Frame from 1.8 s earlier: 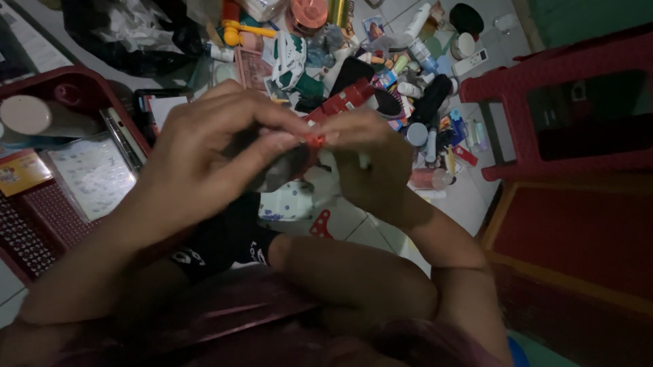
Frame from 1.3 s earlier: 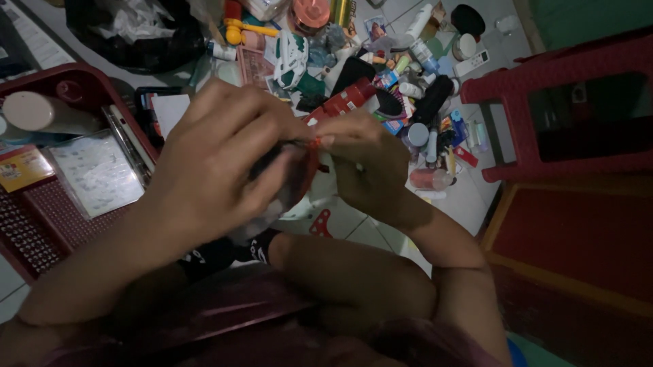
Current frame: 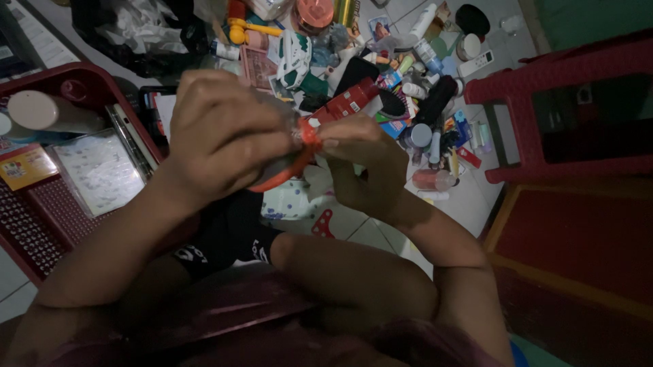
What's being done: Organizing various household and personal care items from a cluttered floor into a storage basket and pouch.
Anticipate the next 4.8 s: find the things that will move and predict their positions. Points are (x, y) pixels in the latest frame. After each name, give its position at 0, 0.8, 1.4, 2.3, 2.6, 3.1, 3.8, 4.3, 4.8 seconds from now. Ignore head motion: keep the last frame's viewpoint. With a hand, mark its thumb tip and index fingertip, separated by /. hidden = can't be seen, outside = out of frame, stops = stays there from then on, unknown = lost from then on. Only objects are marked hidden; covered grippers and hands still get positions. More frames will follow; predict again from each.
gray mesh pouch with orange zipper: (276, 143) (276, 112) (281, 114) (285, 106) (291, 114) (294, 124) (281, 103) (286, 107) (299, 98)
white wet wipe: (320, 179) (334, 167) (326, 183) (327, 183) (326, 184) (327, 156) (325, 170) stops
left hand: (311, 151)/(293, 137) (295, 150)/(308, 130) (290, 157)/(305, 148) (301, 167)/(305, 149) (295, 157)/(303, 147) (303, 138)/(299, 125) (292, 148)/(290, 151) (297, 144)/(293, 147) (300, 161)/(308, 143)
right hand: (325, 149)/(331, 144) (326, 142)/(340, 133) (330, 149)/(336, 149) (347, 150)/(342, 147) (334, 147)/(342, 143) (329, 121)/(335, 118) (336, 138)/(344, 130) (339, 139)/(343, 129) (340, 143)/(344, 140)

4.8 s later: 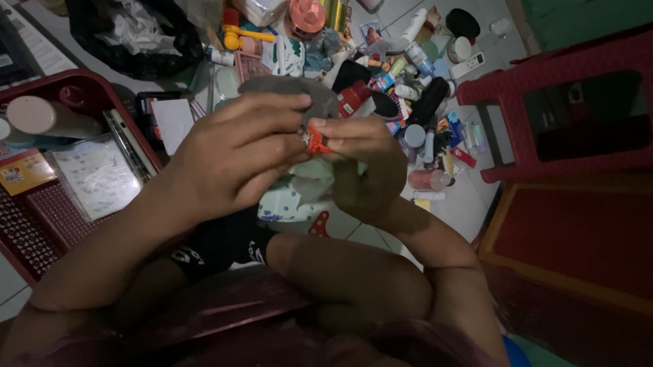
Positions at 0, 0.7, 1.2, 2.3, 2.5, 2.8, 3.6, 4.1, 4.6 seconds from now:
gray mesh pouch with orange zipper: (294, 102) (292, 111) (271, 160) (233, 156) (242, 159) (249, 151) (284, 110) (310, 116) (303, 100)
white wet wipe: (318, 173) (319, 162) (315, 178) (316, 183) (309, 177) (312, 176) (318, 159) (323, 164) (316, 175)
left hand: (295, 162)/(303, 144) (296, 148)/(292, 132) (292, 149)/(288, 133) (184, 54)/(176, 47) (210, 71)/(203, 65) (228, 83)/(219, 73) (300, 141)/(272, 120) (288, 130)/(289, 120) (300, 142)/(291, 128)
right hand: (334, 145)/(338, 142) (327, 138)/(335, 130) (324, 148)/(325, 152) (316, 157)/(315, 160) (316, 151)/(316, 153) (317, 149)/(320, 151) (320, 124)/(330, 119) (334, 134)/(344, 124) (330, 141)/(336, 140)

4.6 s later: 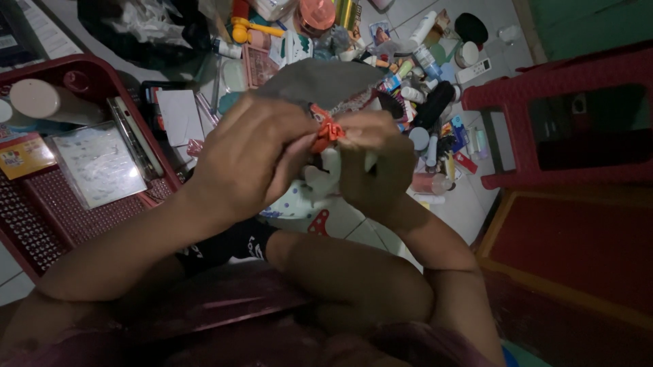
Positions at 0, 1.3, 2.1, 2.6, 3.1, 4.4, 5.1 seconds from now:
gray mesh pouch with orange zipper: (318, 94) (319, 105) (308, 103) (306, 125) (324, 103) hidden (125, 81)
white wet wipe: (326, 171) (335, 174) (335, 179) (335, 177) (396, 135) hidden (284, 149)
flat pink makeup palette: (260, 63) (260, 63) (260, 63) (260, 63) (260, 63) (260, 63) (209, 115)
left hand: (313, 137)/(305, 123) (311, 137)/(308, 115) (311, 148)/(302, 105) (307, 142)/(310, 116) (273, 80)/(261, 45) (211, 87)/(206, 87) (253, 101)/(259, 83)
right hand: (342, 137)/(349, 136) (330, 139)/(335, 123) (333, 136)/(329, 120) (331, 141)/(332, 123) (400, 90)/(400, 78) (276, 83)/(285, 75) (276, 151)/(267, 134)

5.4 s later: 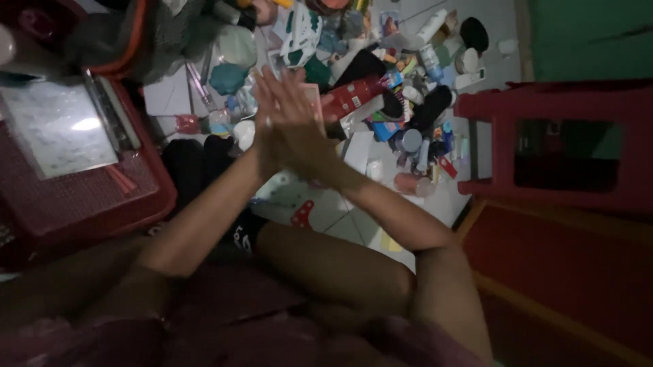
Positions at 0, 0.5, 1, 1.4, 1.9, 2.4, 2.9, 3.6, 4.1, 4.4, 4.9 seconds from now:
gray mesh pouch with orange zipper: (143, 36) (143, 36) (143, 36) (143, 36) (143, 36) outside (247, 16) (404, 111) (374, 136) (364, 135) (368, 123)
white wet wipe: (299, 115) (294, 89) (345, 107) (293, 84) (287, 84) (280, 85) (274, 85) (343, 154) (388, 198) (384, 194) (373, 185)
flat pink makeup palette: (304, 104) (304, 117) (330, 99) (308, 110) (251, 92) outside (187, 31) (355, 138) (339, 107) (331, 119) (325, 115)
left hand: (256, 76)/(306, 67) (295, 110)/(305, 79) (292, 76)/(304, 67) (264, 75)/(305, 74) (236, 46)/(269, 36) (151, 28)/outside (184, 37)/outside (339, 141)/(341, 112) (327, 97)/(338, 85) (332, 119)/(328, 104) (304, 104)/(293, 85)
right hand: (315, 85)/(316, 50) (290, 121)/(296, 71) (354, 74)/(341, 70) (275, 107)/(275, 73) (258, 49)/(256, 20) (181, 48)/(191, 34) (278, 30)/(272, 16) (393, 90)/(387, 97) (371, 153)/(366, 130) (364, 146)/(354, 129) (367, 135)/(362, 123)

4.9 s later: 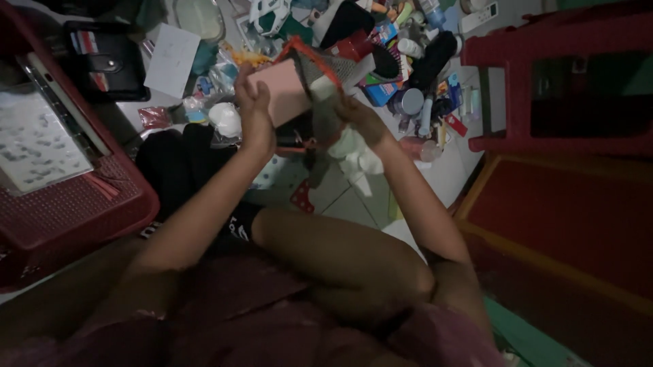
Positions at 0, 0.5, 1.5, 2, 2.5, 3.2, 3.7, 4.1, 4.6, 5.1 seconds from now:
gray mesh pouch with orange zipper: (318, 94) (307, 104) (293, 112) (297, 110) (297, 106) (289, 108) (277, 108) (271, 108) (266, 119) (272, 114)
white wet wipe: (355, 158) (358, 176) (360, 159) (360, 167) (349, 156) (348, 103) (331, 114) (317, 122) (301, 131) (299, 157)
flat pink makeup palette: (280, 92) (312, 94) (290, 90) (292, 94) (273, 91) stops
left hand: (262, 83)/(248, 64) (302, 87)/(300, 70) (274, 103)/(278, 82) (275, 119)/(277, 84) (273, 83)/(260, 64) (270, 150)/(268, 132) (258, 187)/(264, 184) (259, 190)/(270, 187) (247, 193)/(247, 193) (256, 156)/(249, 150)
right hand: (340, 105)/(333, 93) (333, 127)/(329, 129) (341, 122)/(342, 121) (339, 118)/(342, 120) (336, 112)/(336, 114) (332, 126)/(335, 100) (275, 188)/(269, 163) (266, 187)/(259, 151) (288, 107)/(289, 107) (278, 139)/(276, 124)

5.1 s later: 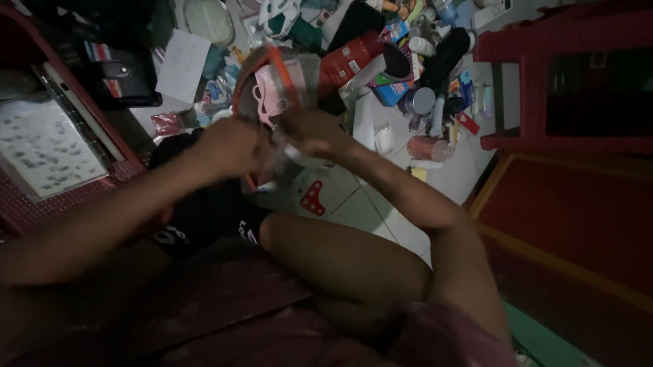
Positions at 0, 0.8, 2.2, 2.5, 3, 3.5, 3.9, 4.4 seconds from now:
white wet wipe: (306, 155) (291, 84) outside (275, 9) (269, 8) outside outside outside
clear case with green puff: (207, 20) (214, 6) (213, 2) outside outside outside outside (242, 11)
left hand: (261, 155)/(254, 149) (222, 39)/outside (257, 45)/outside (264, 40)/outside (265, 30)/outside outside outside (250, 27)/outside
right hand: (284, 137)/(283, 121) (312, 85)/(316, 58) outside outside outside outside outside outside

